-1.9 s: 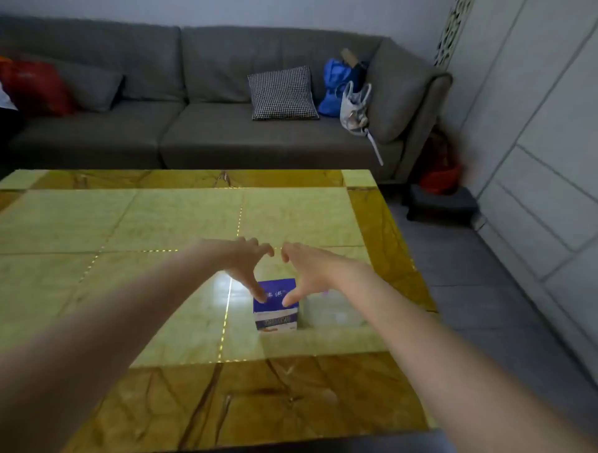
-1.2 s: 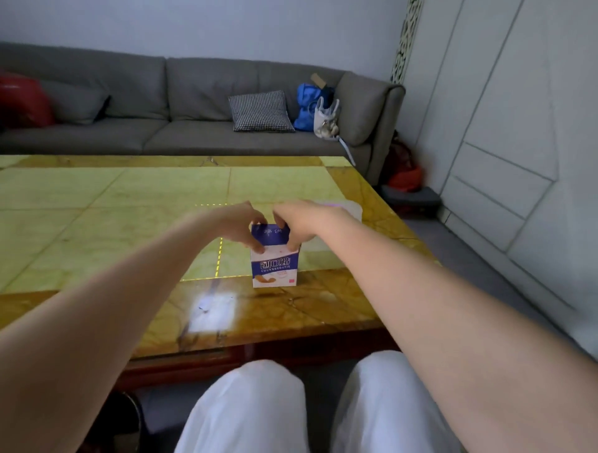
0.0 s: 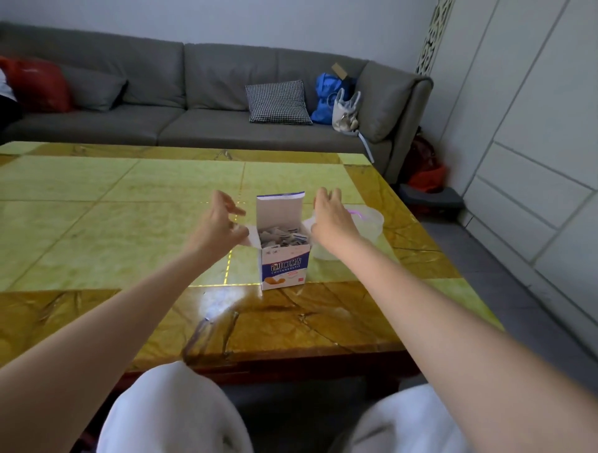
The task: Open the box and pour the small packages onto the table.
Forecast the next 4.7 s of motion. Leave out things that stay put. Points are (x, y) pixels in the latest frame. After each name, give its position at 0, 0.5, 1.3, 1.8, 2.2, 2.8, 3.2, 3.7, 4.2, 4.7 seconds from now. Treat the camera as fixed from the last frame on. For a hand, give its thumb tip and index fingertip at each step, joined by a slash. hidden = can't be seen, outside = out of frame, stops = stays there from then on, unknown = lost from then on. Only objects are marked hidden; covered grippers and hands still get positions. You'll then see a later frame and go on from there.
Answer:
blue and white cardboard box: (283, 258) (279, 259) (279, 259) (246, 238) (210, 213) (235, 198) (235, 201) (228, 196) (207, 195) (246, 198)
heap of small blue and white packets: (282, 238) (282, 238) (265, 215) (255, 203) (264, 230) (261, 275) stops
left hand: (246, 224)/(235, 206) (273, 256)/(265, 217) (268, 261)/(264, 222) (241, 236)/(235, 207) (212, 220)/(198, 185) (233, 227)/(233, 186) (235, 235)/(244, 191) (229, 229)/(233, 186) (193, 232)/(195, 186) (240, 228)/(246, 184)
right hand: (318, 223)/(316, 203) (285, 240)/(272, 220) (269, 245)/(263, 243) (258, 196)/(275, 193) (275, 228)/(279, 223) (233, 237)/(231, 202) (234, 239)/(231, 214) (239, 211)/(236, 204) (278, 234)/(257, 224) (247, 239)/(242, 205)

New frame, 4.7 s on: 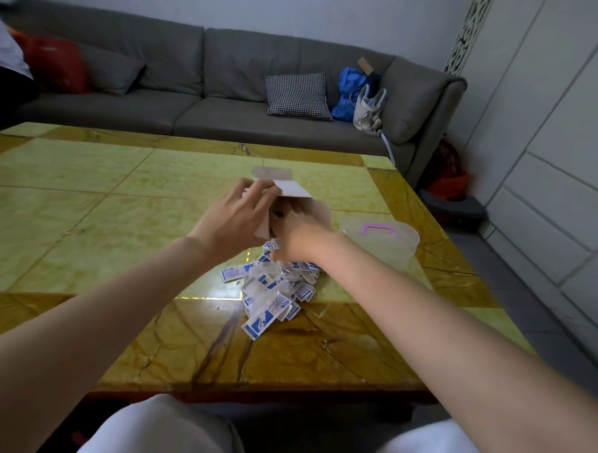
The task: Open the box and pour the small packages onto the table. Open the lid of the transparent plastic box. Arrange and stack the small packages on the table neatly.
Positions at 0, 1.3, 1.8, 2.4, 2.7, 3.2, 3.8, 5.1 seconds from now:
blue and white cardboard box: (271, 207) (258, 210) (226, 217) (239, 231) stops
clear plastic box with pink-handled lid: (379, 245) (379, 245) (379, 245) (379, 245) (386, 254) (390, 265) (383, 259) (378, 275)
left hand: (262, 239)/(273, 192) (250, 235)/(253, 195) (228, 236)/(205, 195) (330, 241)/(329, 198) (350, 260)/(349, 223) (348, 265)/(342, 214) (346, 266)/(338, 231) (301, 295)/(296, 265)
right hand: (268, 252)/(265, 212) (257, 251)/(251, 231) (293, 237)/(272, 242) (333, 234)/(331, 196) (373, 272)/(360, 220) (370, 259)/(355, 221) (411, 235)/(413, 224) (309, 303)/(307, 293)

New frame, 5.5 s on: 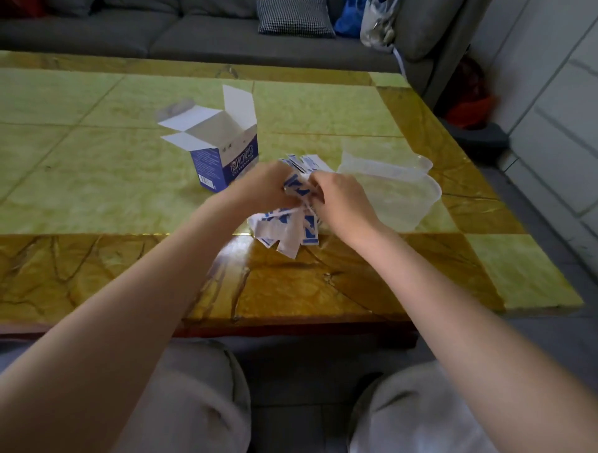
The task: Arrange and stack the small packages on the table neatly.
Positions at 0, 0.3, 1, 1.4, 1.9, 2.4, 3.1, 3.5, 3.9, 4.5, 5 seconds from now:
small stack of blue and white packets: (299, 187) (306, 188) (316, 234) (328, 208) (334, 256) (331, 214) (334, 184) (329, 178) (324, 204) (332, 187) (318, 211)
left hand: (298, 202)/(294, 191) (301, 203)/(294, 193) (304, 243)/(297, 197) (313, 221)/(312, 205) (305, 249)/(291, 226) (305, 211)/(304, 196) (290, 187)/(289, 184) (311, 203)/(306, 206) (285, 236)/(278, 218) (302, 209)/(300, 207) (298, 209)/(313, 194)
right hand: (313, 191)/(310, 194) (321, 184)/(315, 183) (325, 230)/(323, 231) (340, 209)/(333, 208) (345, 239)/(321, 246) (346, 215)/(338, 218) (335, 201)/(333, 193) (321, 195)/(319, 192) (333, 205)/(332, 212) (333, 202)/(332, 195) (335, 210)/(327, 214)

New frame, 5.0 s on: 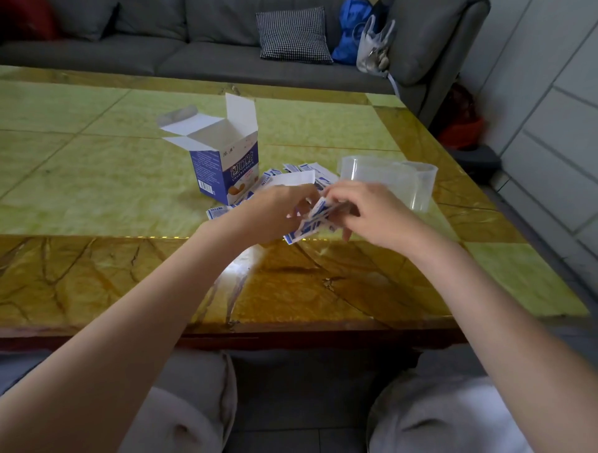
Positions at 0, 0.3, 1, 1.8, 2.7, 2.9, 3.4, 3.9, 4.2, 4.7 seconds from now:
small stack of blue and white packets: (318, 215) (320, 212) (327, 238) (336, 240) (330, 235) (326, 239) (330, 235) (325, 237) (326, 239) (318, 237)
left hand: (297, 213)/(313, 199) (302, 227)/(312, 200) (313, 239)/(310, 230) (311, 226)/(314, 222) (309, 228)/(304, 226) (308, 228)/(306, 224) (310, 228)/(311, 219) (302, 227)/(310, 219) (304, 231)/(306, 226) (306, 231)/(303, 231)
right hand: (335, 213)/(328, 216) (342, 208)/(334, 196) (336, 239)/(335, 231) (355, 254)/(342, 232) (355, 242)/(345, 231) (357, 238)/(344, 240) (348, 231)/(337, 225) (345, 238)/(336, 234) (349, 241)/(340, 238) (336, 231)/(324, 234)

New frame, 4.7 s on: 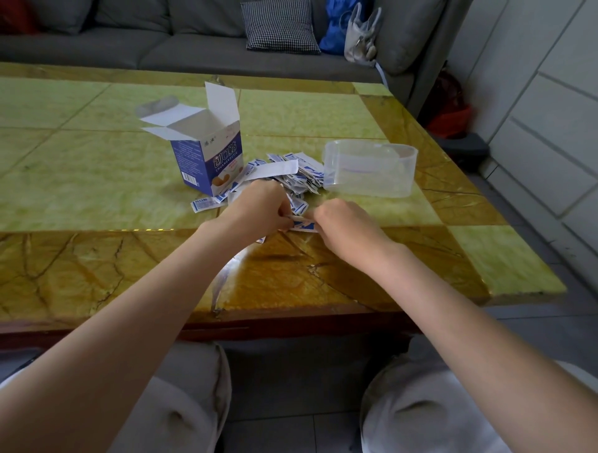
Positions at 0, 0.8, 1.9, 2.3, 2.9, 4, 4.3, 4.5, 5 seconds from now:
small stack of blue and white packets: (303, 224) (373, 175) (371, 193) stops
small stack of blue and white packets: hidden hidden hidden hidden hidden hidden (300, 213) (315, 203) (297, 183)
left hand: (291, 219)/(288, 219) (337, 190)/(347, 166) (344, 176)/(346, 168) (285, 176)/(288, 165) (269, 229)/(265, 198) (273, 231)/(272, 206) (265, 217)/(262, 214) (271, 210)/(258, 211) (276, 192)/(276, 190)
right hand: (321, 218)/(310, 222) (379, 181)/(359, 175) (350, 169)/(358, 192) (308, 157)/(296, 166) (278, 219)/(280, 207) (306, 211)/(292, 194) (312, 217)/(304, 213) (311, 207)/(316, 206) (306, 188)/(313, 191)

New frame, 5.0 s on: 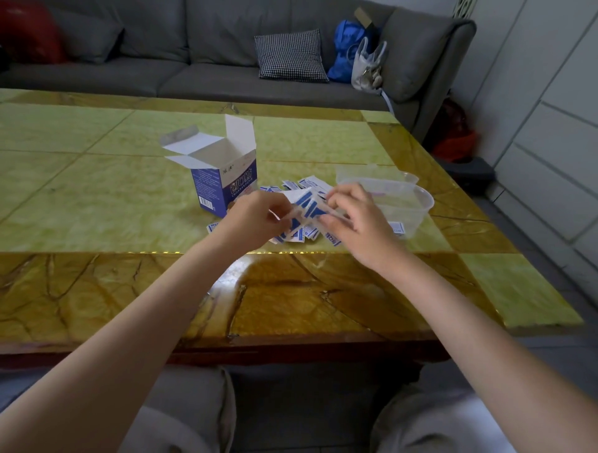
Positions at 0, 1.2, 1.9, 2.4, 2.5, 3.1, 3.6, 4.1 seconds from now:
small stack of blue and white packets: (310, 210) (329, 232) (321, 229) (317, 229) (322, 220) (317, 247) (317, 240) (337, 230)
left hand: (290, 219)/(290, 216) (286, 220)/(284, 206) (290, 231)/(288, 225) (292, 232)/(299, 227) (285, 226)/(294, 217) (287, 254)/(266, 222) (275, 227)/(272, 219) (289, 261)/(295, 252)
right hand: (320, 215)/(326, 218) (321, 222)/(316, 217) (327, 229)/(324, 220) (326, 227)/(324, 220) (333, 217)/(336, 217) (333, 243)/(312, 233) (327, 240)/(320, 243) (329, 219)/(321, 219)

